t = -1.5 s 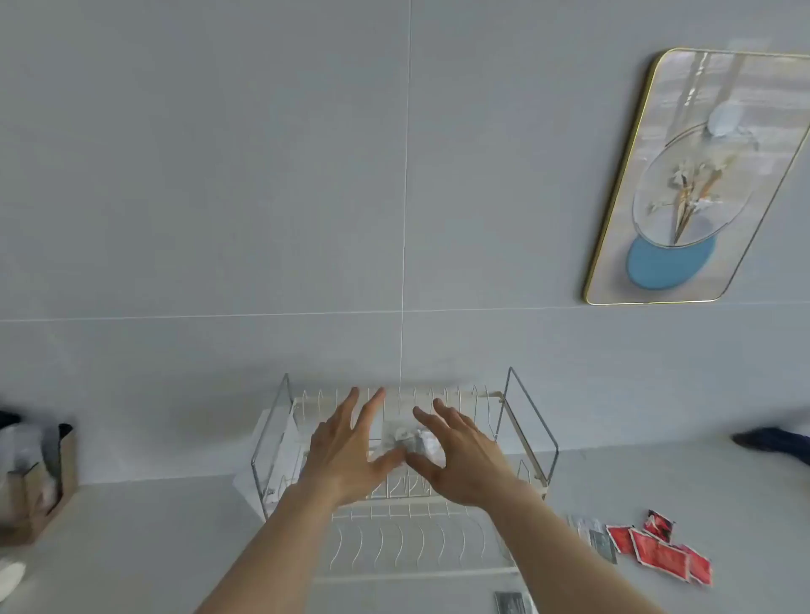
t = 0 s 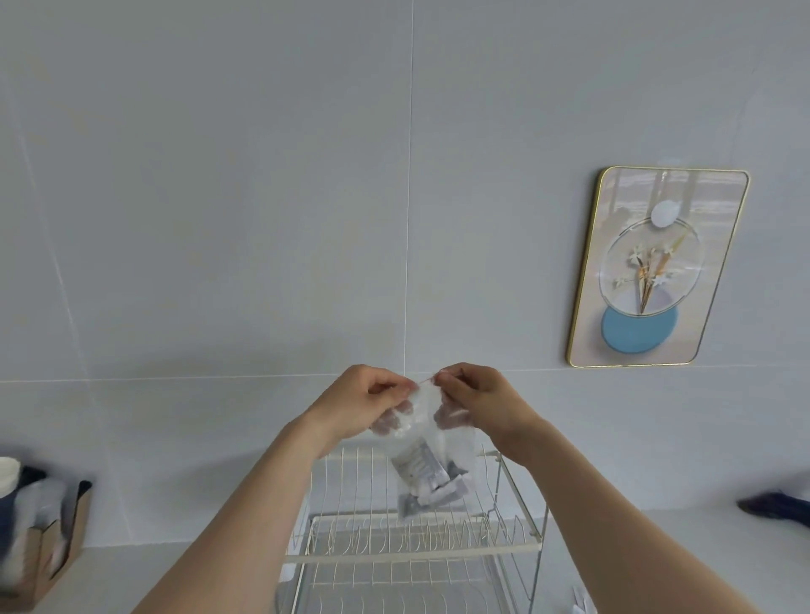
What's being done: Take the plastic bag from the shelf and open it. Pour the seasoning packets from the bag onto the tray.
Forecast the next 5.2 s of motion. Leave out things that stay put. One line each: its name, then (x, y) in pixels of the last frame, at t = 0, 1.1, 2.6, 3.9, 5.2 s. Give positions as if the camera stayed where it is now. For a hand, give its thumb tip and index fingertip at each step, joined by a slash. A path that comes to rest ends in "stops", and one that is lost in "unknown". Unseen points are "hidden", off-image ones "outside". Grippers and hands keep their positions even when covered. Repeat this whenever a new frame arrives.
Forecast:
clear plastic zip bag: (428, 453) (413, 590) (434, 573) (448, 550) outside
bunch of gray-white seasoning packets: (428, 479) outside (435, 610) (473, 587) outside
left hand: (412, 388)/(419, 392) (448, 527)/(442, 537) (377, 523)/(377, 546) (466, 577)/(463, 555) outside
right hand: (440, 379)/(433, 389) (440, 493)/(426, 529) (485, 523)/(483, 537) (482, 608)/(466, 595) outside

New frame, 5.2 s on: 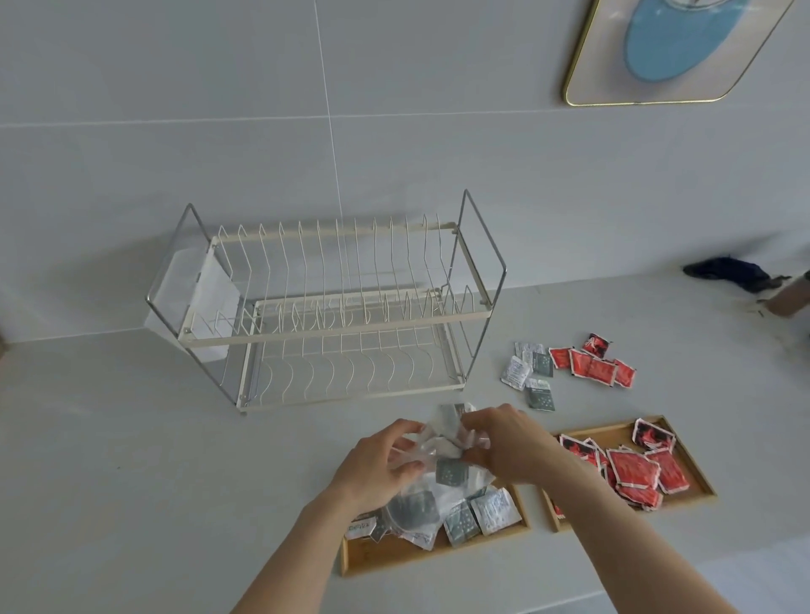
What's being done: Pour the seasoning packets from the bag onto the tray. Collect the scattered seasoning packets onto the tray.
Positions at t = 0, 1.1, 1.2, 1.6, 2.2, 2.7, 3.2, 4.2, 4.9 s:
clear plastic zip bag: (433, 479) (472, 424) (465, 415) (406, 370) (270, 473) (243, 475) stops
gray-white seasoning packet: (456, 414) (456, 414) (456, 414) (456, 414) (456, 414) (456, 414) (471, 417) (514, 373) (504, 377)
small bunch of dark gray seasoning packets: (539, 375) (539, 375) (539, 375) (539, 375) (539, 375) (539, 375) (581, 331) (565, 331) (547, 327)
left hand: (426, 467)/(427, 429) (448, 423)/(453, 410) (442, 418)/(443, 399) (351, 386)/(347, 359) (214, 515)/(204, 506) (335, 424)/(334, 413) (469, 413)/(478, 390) (523, 366)/(515, 357) (520, 379)/(507, 367)
right hand: (457, 458)/(461, 446) (504, 387)/(504, 387) (500, 372)/(499, 374) (461, 321)/(458, 323) (444, 420)/(442, 422) (516, 403)/(518, 403) (545, 382)/(547, 367) (539, 368)/(538, 360) (525, 347)/(523, 341)

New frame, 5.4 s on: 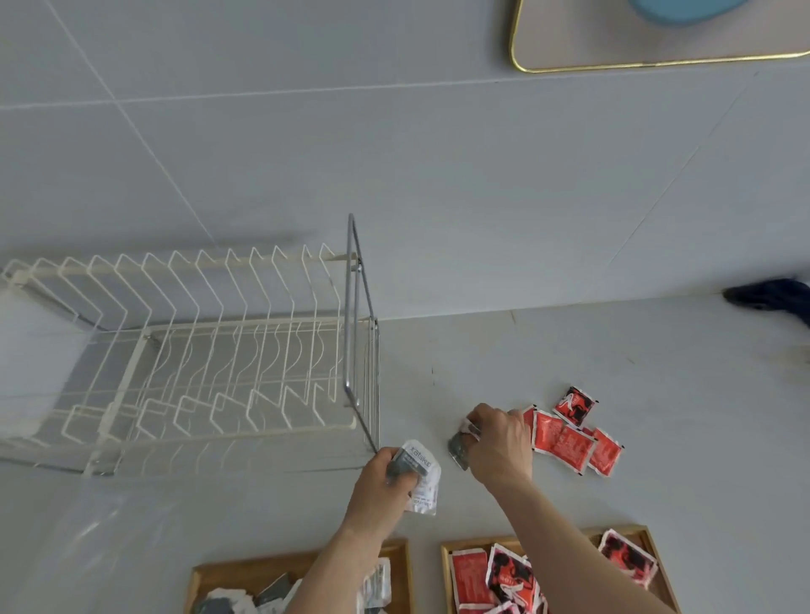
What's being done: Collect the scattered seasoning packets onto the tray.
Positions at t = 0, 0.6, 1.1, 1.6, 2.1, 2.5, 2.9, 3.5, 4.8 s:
gray-white seasoning packet: (408, 467) (251, 554) outside outside hidden hidden hidden hidden hidden
small bunch of white-gray seasoning packets: (423, 484) (260, 573) outside outside hidden hidden hidden hidden hidden
small bunch of dark gray seasoning packets: (463, 444) (328, 566) (261, 609) outside hidden hidden hidden hidden hidden
bunch of red seasoning packets: (558, 438) (558, 438) (558, 438) (558, 438) (558, 438) (558, 438) (558, 438) (561, 442) (577, 458)
bunch of red and black seasoning packets: (602, 451) (602, 451) (602, 451) (602, 451) (602, 451) (602, 451) (602, 451) (606, 444) (598, 413)
left hand: (412, 473)/(416, 456) (254, 581)/(249, 541) outside/(201, 603) outside/(221, 589) (292, 602)/(277, 504) (512, 550)/(480, 463) (591, 464)/(568, 405) (550, 442)/(533, 400) (577, 452)/(567, 434)
right hand: (473, 435)/(470, 422) (327, 564)/(340, 536) outside/(268, 571) outside/(269, 570) (301, 609)/(363, 504) (512, 532)/(541, 454) (609, 465)/(630, 421) (597, 452)/(602, 420) (584, 419)/(588, 408)

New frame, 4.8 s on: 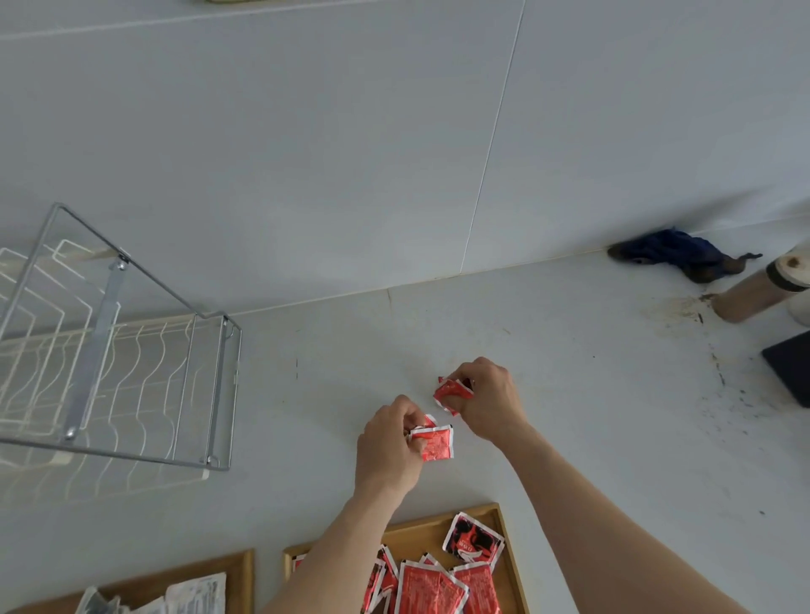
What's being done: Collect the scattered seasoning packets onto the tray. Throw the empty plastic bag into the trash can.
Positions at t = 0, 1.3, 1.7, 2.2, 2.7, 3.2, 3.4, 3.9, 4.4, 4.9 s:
bunch of red seasoning packets: (432, 442) (380, 571) (388, 572) (379, 594) (370, 565) stops
bunch of red and black seasoning packets: (453, 392) (427, 565) (426, 573) (423, 580) (452, 553) (432, 564) (432, 564) (432, 564) (432, 564) hidden
left hand: (431, 436)/(420, 418) (387, 581)/(372, 546) (398, 598)/(391, 537) (370, 562)/(373, 542) (374, 564)/(363, 545) (372, 557)/(355, 507) (336, 556)/(303, 479) outside/(63, 539) outside outside
right hand: (442, 400)/(449, 387) (414, 559)/(427, 518) (395, 597)/(414, 535) (410, 550)/(417, 544) (463, 528)/(464, 508) (439, 526)/(461, 480) (385, 521)/(424, 451) (136, 606)/(214, 485) outside outside

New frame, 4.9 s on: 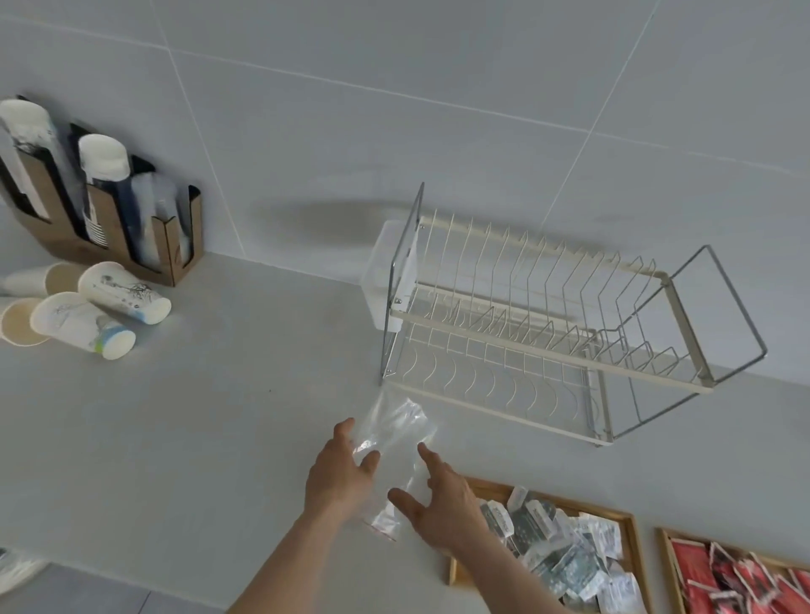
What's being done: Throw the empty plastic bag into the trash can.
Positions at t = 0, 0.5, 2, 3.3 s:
clear plastic zip bag: (386, 466) (405, 461) outside outside
left hand: (376, 451)/(351, 418) (394, 458)/(405, 451) outside outside
right hand: (389, 491)/(422, 442) (431, 461)/(441, 455) outside outside

